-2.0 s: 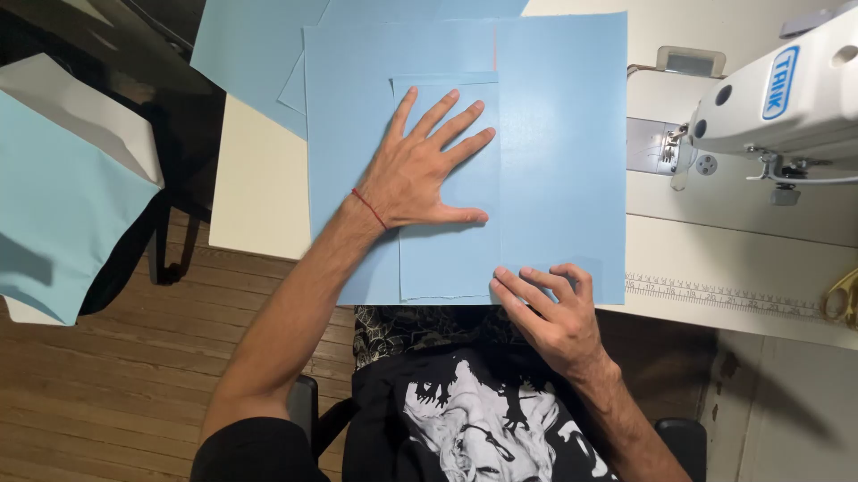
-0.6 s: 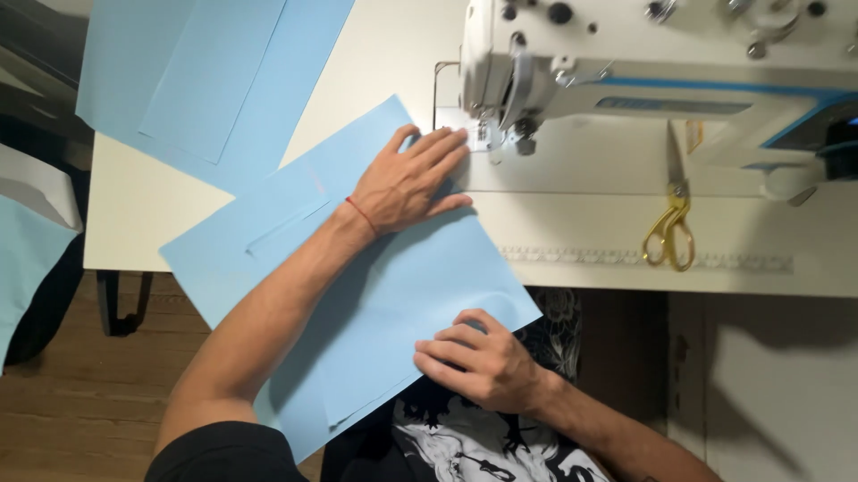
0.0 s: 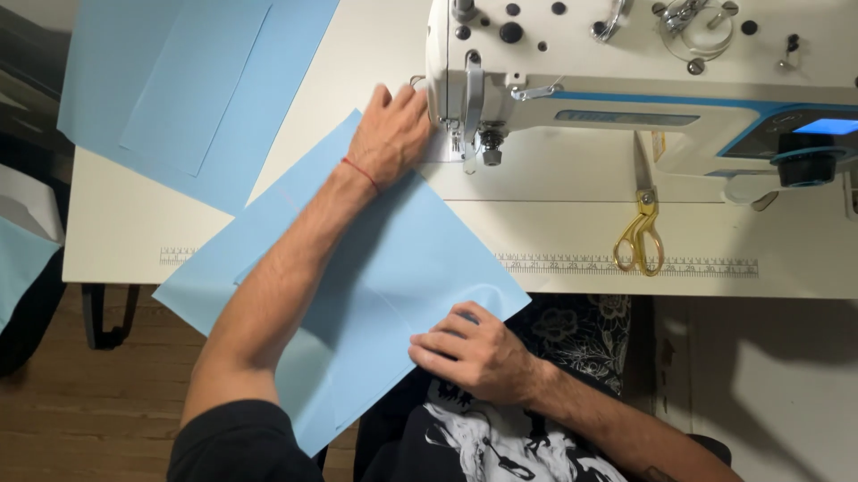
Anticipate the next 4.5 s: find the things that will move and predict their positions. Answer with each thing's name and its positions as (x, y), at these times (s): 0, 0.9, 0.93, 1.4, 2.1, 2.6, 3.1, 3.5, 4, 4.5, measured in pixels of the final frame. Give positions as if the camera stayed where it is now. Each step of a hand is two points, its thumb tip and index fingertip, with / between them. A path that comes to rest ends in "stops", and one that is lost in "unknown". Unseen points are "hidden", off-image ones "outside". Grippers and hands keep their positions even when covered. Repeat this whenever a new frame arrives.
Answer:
light blue fabric panel with pocket piece: (343, 284) (414, 302) (416, 304) (431, 309) (437, 209) (429, 211) (431, 209) (431, 219) stops
left hand: (424, 116)/(422, 120) (376, 75)/(388, 73) (379, 83)/(385, 82) (423, 298)/(400, 241) (441, 186)/(429, 130) (427, 234)/(426, 155) (433, 240)/(434, 156) (432, 255)/(435, 170) (433, 260)/(436, 174) (433, 265)/(438, 176)
right hand: (427, 352)/(414, 350) (505, 352)/(494, 347) (506, 354)/(496, 348) (535, 359)/(520, 358) (486, 327)/(474, 315) (490, 270)/(488, 233) (471, 291)/(474, 243) (462, 275)/(466, 223) (456, 280)/(461, 230) (454, 286)/(460, 231)

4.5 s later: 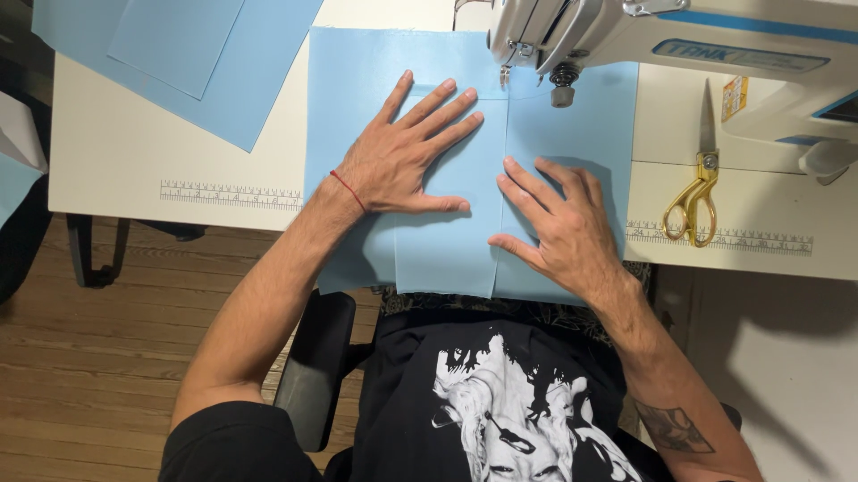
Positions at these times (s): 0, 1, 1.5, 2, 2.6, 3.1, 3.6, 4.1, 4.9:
left hand: (470, 213)/(483, 113) (490, 197)/(498, 97) (489, 197)/(495, 94) (486, 199)/(498, 97) stops
right hand: (489, 238)/(502, 178) (487, 225)/(503, 166) (512, 114)/(562, 100) (502, 131)/(555, 89) (505, 130)/(551, 81) (502, 128)/(552, 84) (501, 128)/(554, 89) (501, 129)/(553, 91) (491, 322)/(533, 342)

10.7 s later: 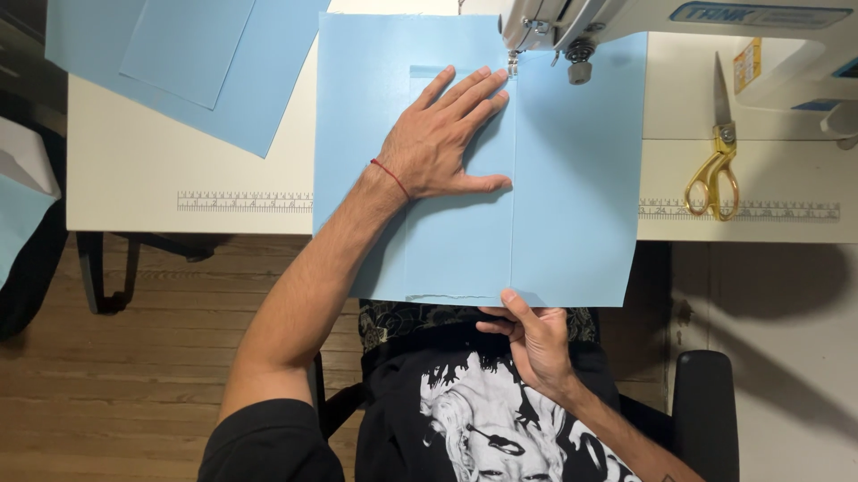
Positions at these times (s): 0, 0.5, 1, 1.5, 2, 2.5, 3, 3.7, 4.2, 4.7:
light blue fabric panel with pocket piece: (479, 157) (477, 155) (479, 149) (480, 135) (481, 124) (480, 114) (481, 106) stops
left hand: (511, 188)/(504, 98) (510, 185)/(504, 94) (511, 177)/(503, 84) (513, 165)/(506, 67) (512, 151)/(505, 56) (512, 143)/(500, 57) (511, 134)/(494, 51) (510, 133)/(497, 47) (506, 171)/(505, 88) (508, 163)/(506, 81)
right hand: (506, 296)/(499, 303) (504, 293)/(497, 301) (504, 287)/(498, 292) (506, 276)/(500, 280) (506, 262)/(502, 266) (504, 254)/(499, 256) (492, 267)/(479, 278) (507, 247)/(498, 224) (498, 263)/(493, 224) (497, 263)/(493, 219)

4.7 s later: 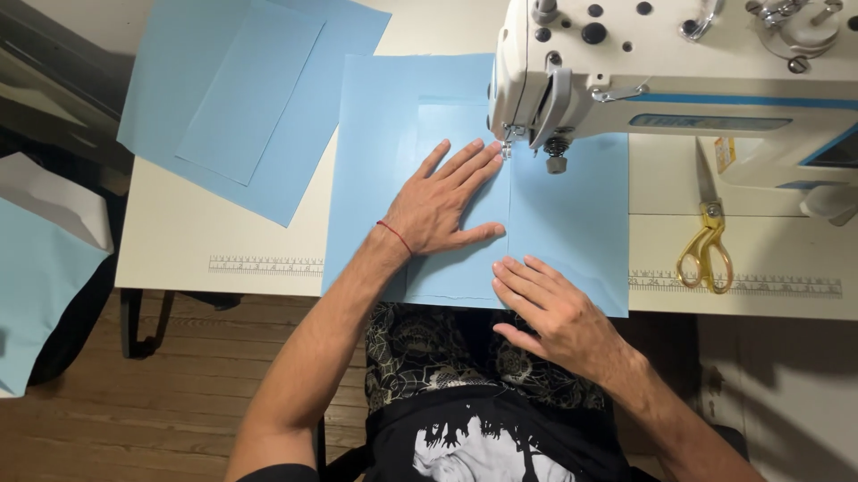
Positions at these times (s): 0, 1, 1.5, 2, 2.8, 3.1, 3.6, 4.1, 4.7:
light blue fabric panel with pocket piece: (480, 181) (486, 149) (483, 152) (484, 143) (487, 115) (487, 106) (485, 94) (481, 86) (475, 79)
left hand: (506, 230)/(503, 158) (506, 203)/(501, 141) (494, 229)/(504, 161) (494, 230)/(505, 152) (493, 211)/(501, 135) (493, 203)/(500, 129) (490, 191)/(499, 110) (500, 188)/(510, 134) (502, 188)/(511, 132)
right hand: (494, 324)/(490, 282) (491, 307)/(495, 253) (496, 311)/(495, 258) (489, 311)/(499, 251) (481, 296)/(502, 227) (478, 282)/(503, 218) (476, 264)/(504, 200) (487, 259)/(502, 199) (488, 244)/(506, 197)

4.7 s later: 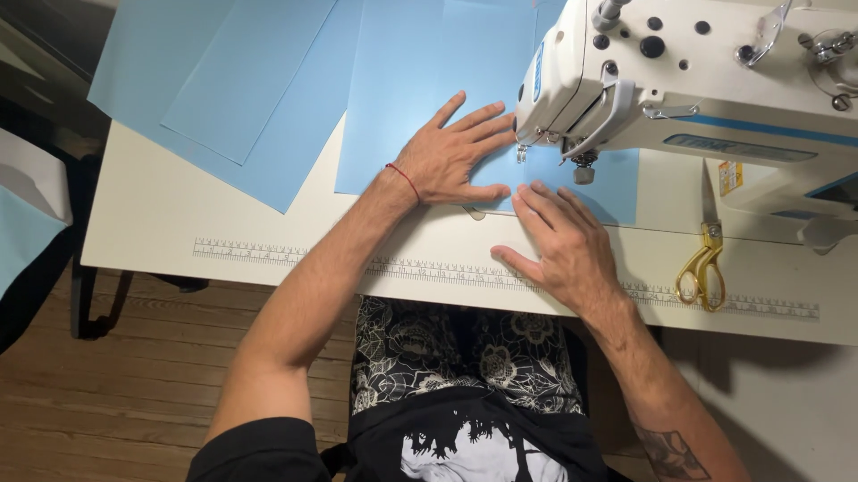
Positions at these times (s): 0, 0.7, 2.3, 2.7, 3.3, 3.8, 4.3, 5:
light blue fabric panel with pocket piece: (493, 78) (500, 87) (496, 63) (496, 55) (498, 45) (497, 45) (493, 35) (459, 48)
gold-handled scissors: (712, 242) (712, 242) (712, 242) (712, 242) (712, 242) (712, 242) (714, 252) (696, 313)
left hand: (509, 192)/(521, 135) (509, 191)/(521, 135) (504, 174)/(514, 121) (505, 158)/(516, 107) (506, 146)/(523, 88) (506, 147)/(521, 93) (420, 62)/(381, 14) (381, 61)/(371, 11)
right hand: (493, 248)/(515, 201) (491, 246)/(516, 195) (758, 275)/(822, 256) (745, 274)/(811, 244) (751, 272)/(798, 239) (758, 273)/(815, 249) (716, 305)/(727, 284) (682, 352)/(714, 300)

